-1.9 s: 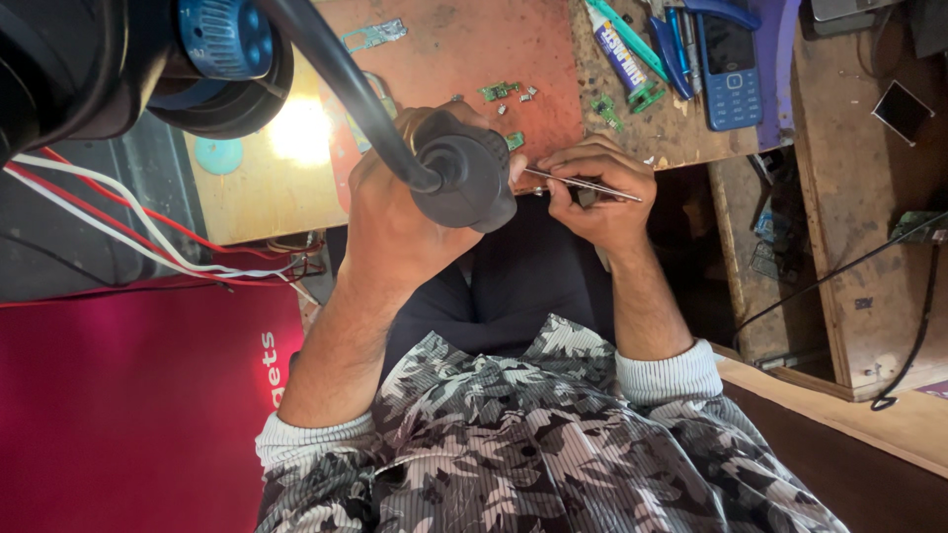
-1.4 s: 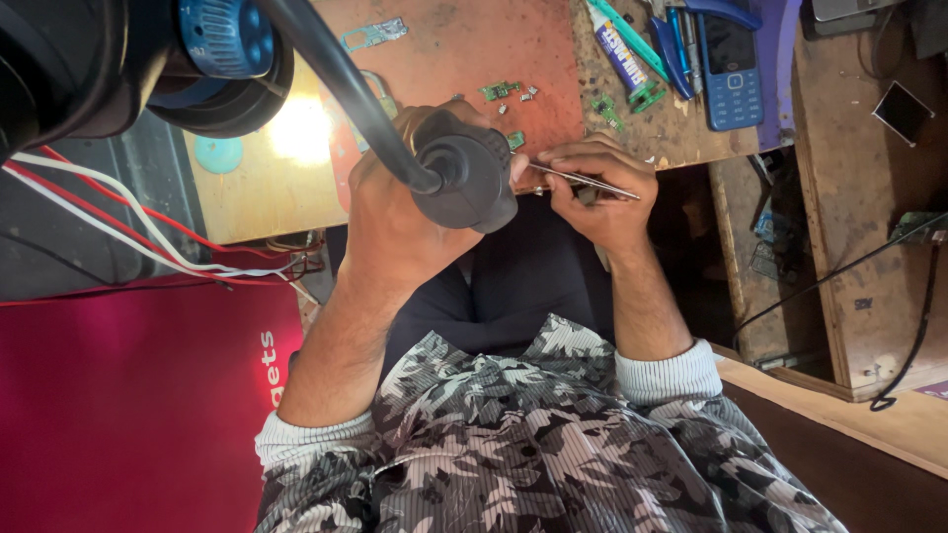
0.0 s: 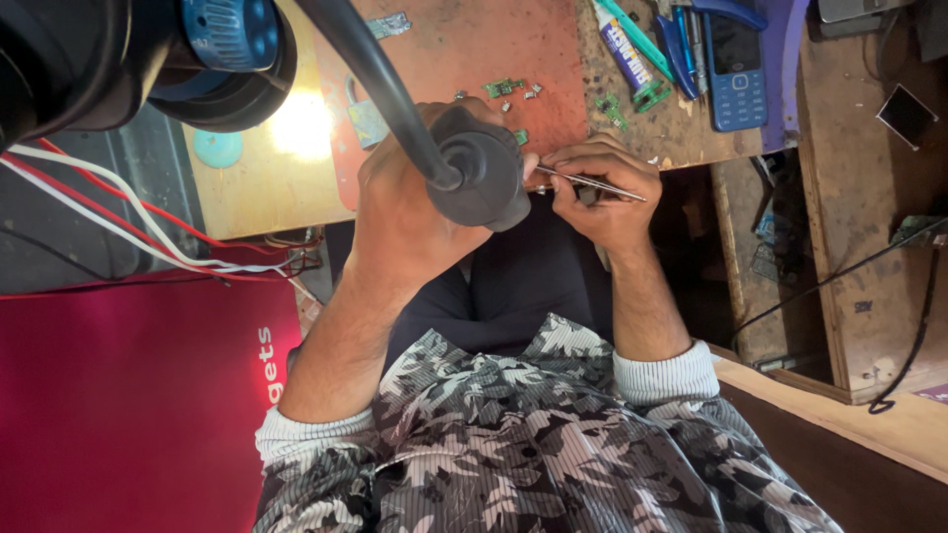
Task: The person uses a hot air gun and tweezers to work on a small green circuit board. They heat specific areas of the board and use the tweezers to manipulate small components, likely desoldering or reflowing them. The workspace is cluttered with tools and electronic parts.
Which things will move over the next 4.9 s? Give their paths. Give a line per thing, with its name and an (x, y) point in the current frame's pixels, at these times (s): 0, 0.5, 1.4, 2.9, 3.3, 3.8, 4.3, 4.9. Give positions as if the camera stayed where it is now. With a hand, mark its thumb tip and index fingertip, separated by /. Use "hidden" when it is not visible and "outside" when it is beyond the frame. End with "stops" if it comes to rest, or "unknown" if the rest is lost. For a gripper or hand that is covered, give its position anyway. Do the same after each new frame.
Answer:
dark gray hot air gun: (481, 172) (481, 172) (482, 174) (490, 174) (491, 173) (487, 169) (488, 171) (442, 173)
left hand: (530, 163)/(490, 132) (530, 163)/(490, 131) (530, 167)/(491, 130) (525, 168)/(495, 136) (528, 167)/(497, 149) (525, 179)/(496, 154) (525, 174)/(491, 141) (524, 163)/(498, 152)

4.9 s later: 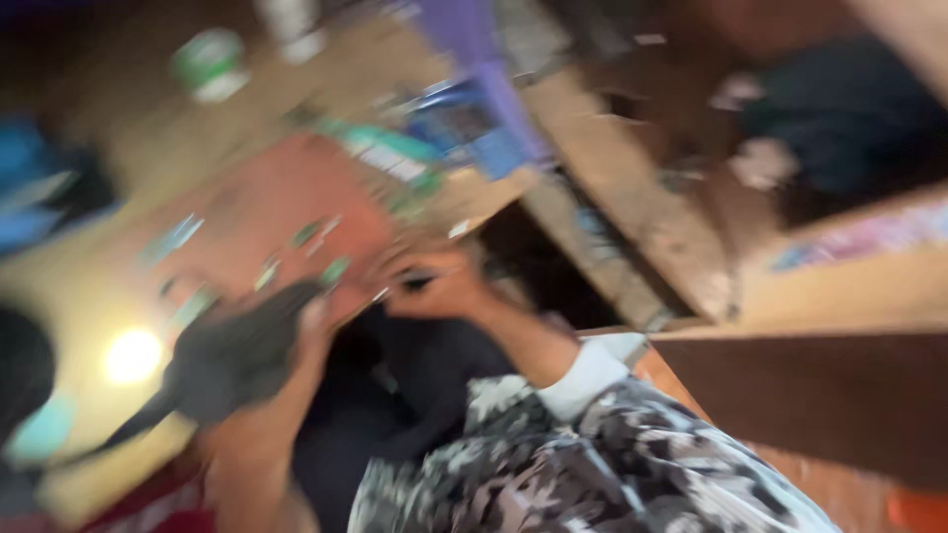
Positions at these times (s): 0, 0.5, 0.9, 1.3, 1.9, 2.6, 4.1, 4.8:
dark gray hot air gun: (244, 352) (281, 288) (219, 311) (269, 314) (284, 306) (275, 315) (212, 428) (222, 431)
metal tweezers: (410, 280) (435, 255) (412, 244) (407, 268) (414, 263) (414, 263) (402, 275) (403, 271)
left hand: (319, 310)/(294, 309) (330, 293)/(328, 288) (302, 287)/(279, 280) (323, 282)/(275, 271) (333, 278)/(290, 276) (325, 285)/(271, 278) (284, 344)/(201, 355) (290, 357)/(204, 368)
right hand: (386, 288)/(385, 278) (414, 271)/(413, 258) (389, 263)/(391, 249) (380, 268)/(386, 260) (388, 268)/(390, 256) (386, 268)/(391, 256) (381, 275)/(385, 268) (385, 266)/(389, 262)

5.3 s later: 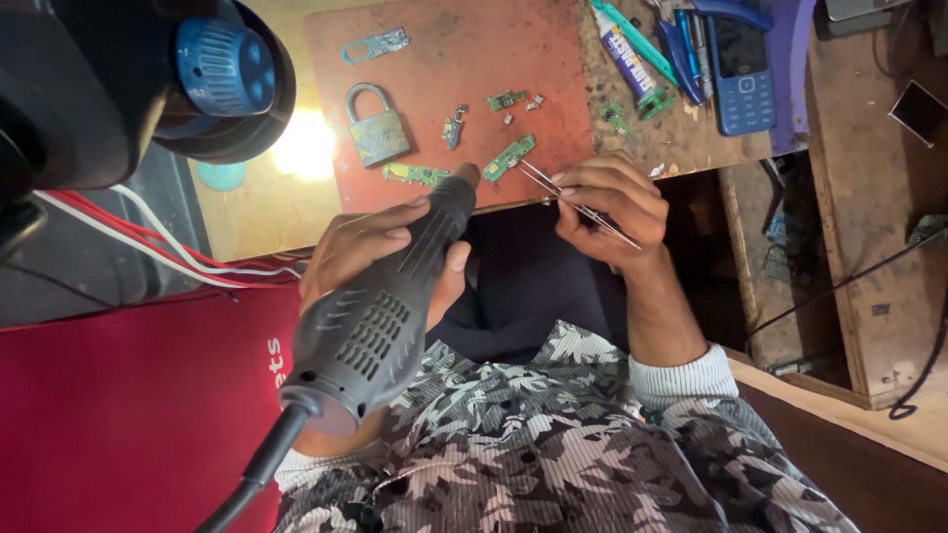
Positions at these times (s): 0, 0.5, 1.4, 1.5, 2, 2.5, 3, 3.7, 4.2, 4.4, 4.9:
dark gray hot air gun: (388, 293) (399, 290) (437, 261) (444, 255) (446, 242) (458, 219) (464, 205) (454, 212) (458, 213) (468, 211) (470, 205)
left hand: (467, 248)/(400, 231) (477, 248)/(414, 224) (510, 225)/(459, 188) (514, 219)/(463, 181) (518, 216)/(472, 179) (524, 202)/(482, 160) (519, 200)/(480, 153) (518, 197)/(476, 155) (518, 197)/(480, 156) (526, 196)/(486, 157) (527, 193)/(488, 155)

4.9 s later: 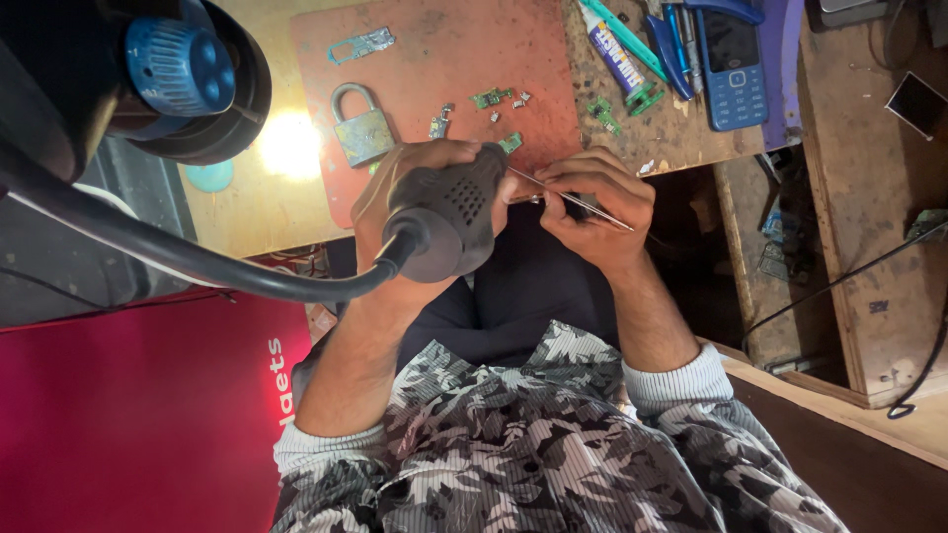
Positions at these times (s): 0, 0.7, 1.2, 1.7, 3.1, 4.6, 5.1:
dark gray hot air gun: (447, 204) (444, 211) (447, 205) (325, 297) (302, 307) stops
metal tweezers: (572, 198) (570, 198) (571, 198) (568, 194) (571, 198) (554, 206) (554, 205)
left hand: (506, 191)/(463, 153) (501, 198)/(461, 154) (501, 193)/(459, 150) (413, 232)/(321, 238) (389, 239)/(290, 250) stops
right hand: (545, 190)/(556, 179) (544, 192)/(554, 178) (544, 192)/(552, 179) (547, 186)/(554, 177) (552, 189)/(561, 182) (534, 206)/(543, 199) (537, 204)/(544, 199)

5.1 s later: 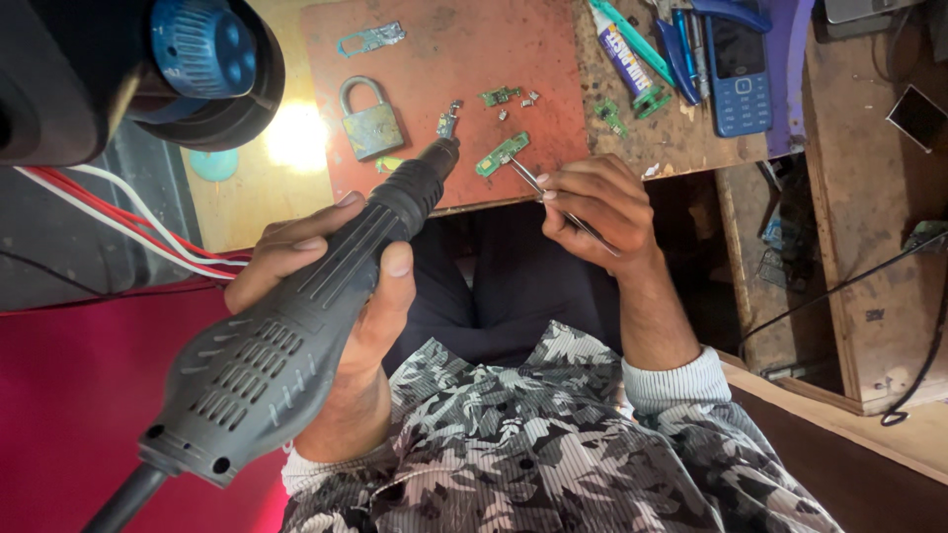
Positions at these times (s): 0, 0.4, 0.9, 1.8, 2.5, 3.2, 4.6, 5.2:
left hand: (402, 233)/(308, 243) (398, 235)/(305, 245) (404, 238)/(311, 245) (417, 239)/(328, 244) (420, 240)/(330, 244) (417, 239)/(327, 244) (418, 237)/(334, 245) (417, 239)/(338, 248)

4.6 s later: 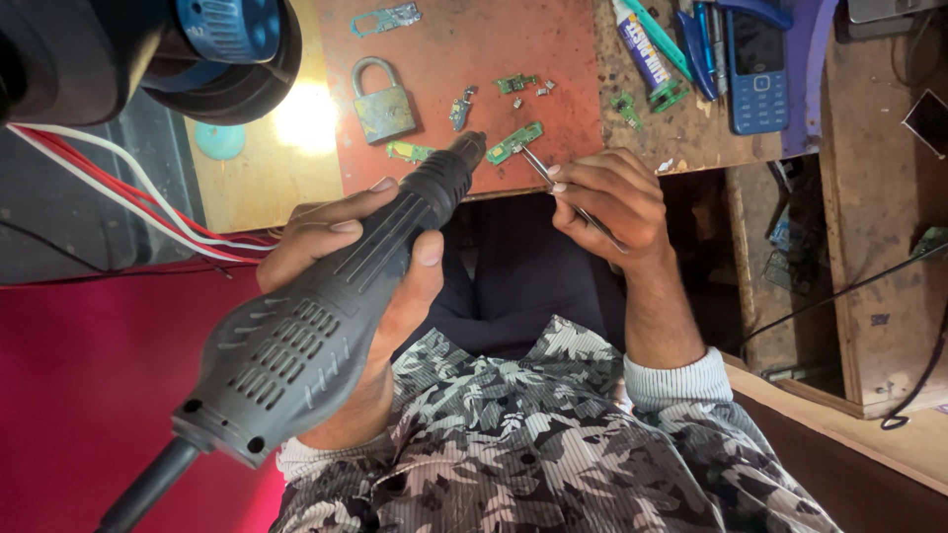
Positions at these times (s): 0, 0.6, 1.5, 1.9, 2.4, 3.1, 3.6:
dark gray hot air gun: (338, 287) (339, 288) (338, 288) (339, 289) (342, 287) (352, 283) (554, 238)
metal tweezers: (572, 198) (572, 198) (573, 199) (574, 201) (575, 201) (603, 192) (681, 303)
left hand: (435, 224)/(350, 228) (434, 226)/(354, 232) (434, 226)/(354, 232) (437, 226)/(357, 232) (440, 226)/(363, 230) (448, 232)/(356, 227) (606, 231)/(560, 233)
right hand: (554, 197)/(562, 189) (555, 193)/(560, 190) (552, 198)/(562, 192) (556, 192)/(564, 191) (559, 192)/(565, 191) (582, 182)/(600, 180) (557, 358)/(635, 305)

